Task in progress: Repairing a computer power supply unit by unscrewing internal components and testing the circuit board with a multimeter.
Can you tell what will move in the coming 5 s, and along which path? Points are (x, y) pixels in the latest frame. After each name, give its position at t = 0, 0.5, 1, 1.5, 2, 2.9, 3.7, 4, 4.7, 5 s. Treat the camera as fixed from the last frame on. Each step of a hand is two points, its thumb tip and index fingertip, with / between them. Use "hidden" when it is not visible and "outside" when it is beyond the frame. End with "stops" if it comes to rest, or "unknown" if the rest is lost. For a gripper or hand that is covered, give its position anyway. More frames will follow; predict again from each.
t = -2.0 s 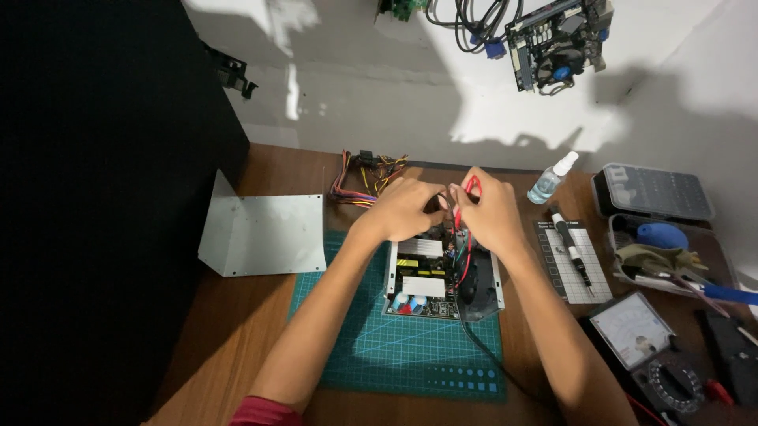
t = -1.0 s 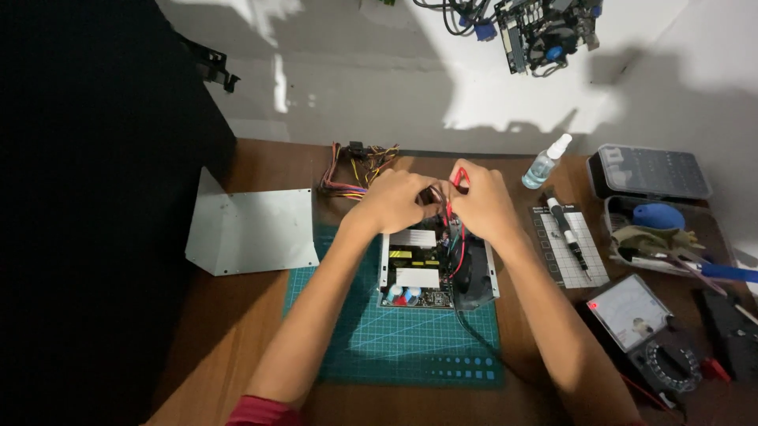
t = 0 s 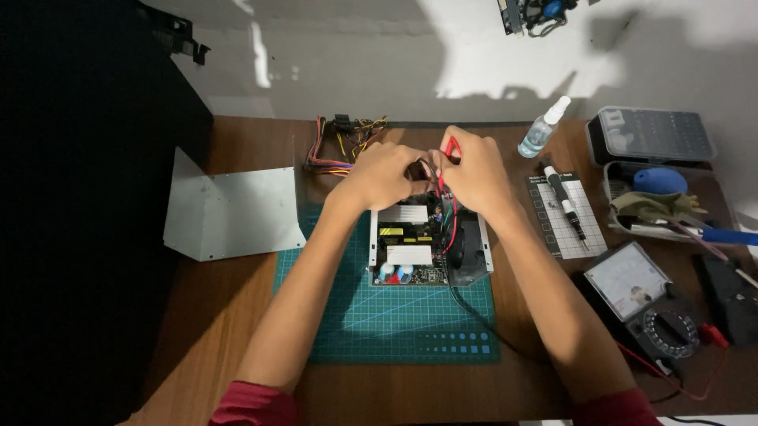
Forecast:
red multimeter probe: (443, 169) (444, 169) (455, 149) (496, 145) (465, 174) (446, 209) (438, 217) (433, 212) (442, 223) (440, 223)
black multimeter probe: (423, 172) (422, 170) (414, 165) (380, 150) (378, 188) (397, 201) (394, 207) (396, 206) (407, 222) (407, 220)
left hand: (434, 190)/(431, 179) (436, 187)/(431, 174) (430, 182)/(423, 172) (368, 142)/(378, 148) (376, 178)/(384, 193) (411, 206)/(402, 211) (405, 201)/(399, 219) (407, 205)/(401, 222) (410, 220)/(409, 223) (412, 221)/(411, 224)
right hand: (437, 155)/(447, 163) (440, 153)/(448, 164) (455, 121)/(459, 139) (519, 139)/(518, 138) (493, 152)/(475, 161) (449, 192)/(446, 196) (445, 194)/(446, 199) (431, 200)/(436, 202) (432, 220)/(426, 224) (431, 222)/(429, 226)

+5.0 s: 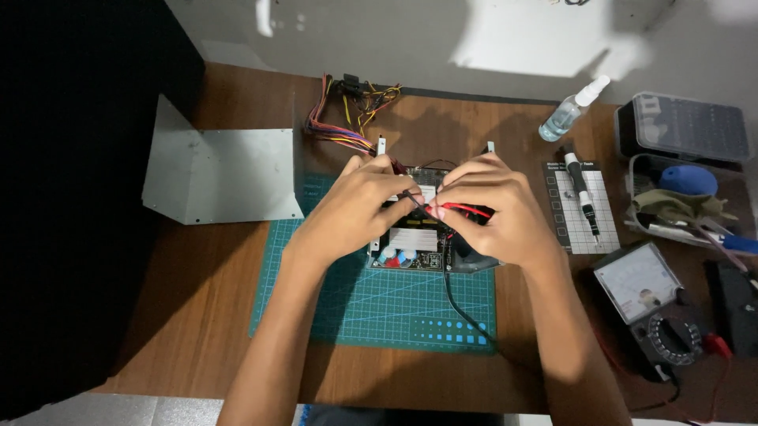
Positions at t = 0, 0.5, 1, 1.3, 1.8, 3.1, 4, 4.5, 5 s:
red multimeter probe: (450, 208) (451, 183) (462, 160) (457, 163) (440, 137) (454, 107) (437, 143) stops
black multimeter probe: (413, 201) (405, 190) (394, 162) (387, 166) (401, 149) (405, 131) (404, 142) stops
left hand: (418, 203)/(417, 206) (409, 173)/(412, 189) (377, 148)/(392, 157) (391, 151)/(400, 163) (417, 148)/(417, 130) (420, 118)/(419, 128) (415, 109)/(417, 131) (416, 111)/(415, 136) (417, 114)/(416, 138)
right hand: (440, 205)/(438, 210) (476, 153)/(466, 168) (494, 142)/(477, 151) (479, 145)/(467, 153) (454, 114)/(458, 114) (476, 90)/(467, 99) (438, 136)/(439, 114) stops

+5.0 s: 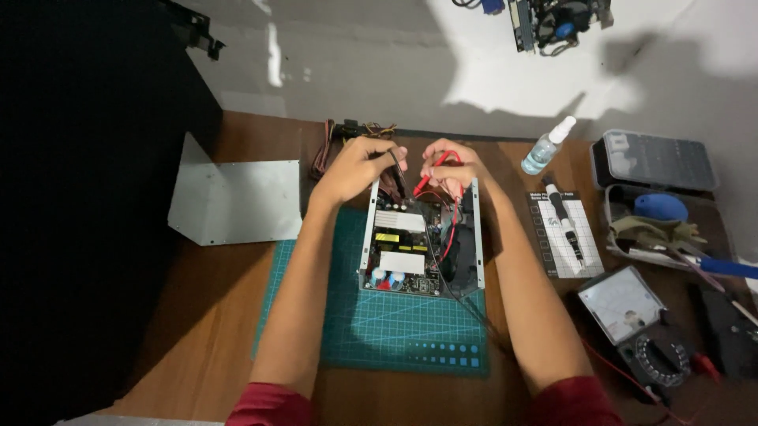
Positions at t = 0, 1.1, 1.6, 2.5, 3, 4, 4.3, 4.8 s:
red multimeter probe: (426, 179) (427, 177) (441, 166) (443, 176) (437, 185) stops
left hand: (406, 150)/(406, 171) (402, 149)/(404, 170) (410, 159)/(413, 176) (416, 168)/(417, 180) (410, 167)/(416, 181) stops
right hand: (429, 173)/(427, 155) (430, 173)/(428, 155) (444, 154)/(443, 151) (450, 148)/(447, 164) (434, 157)/(434, 176) stops

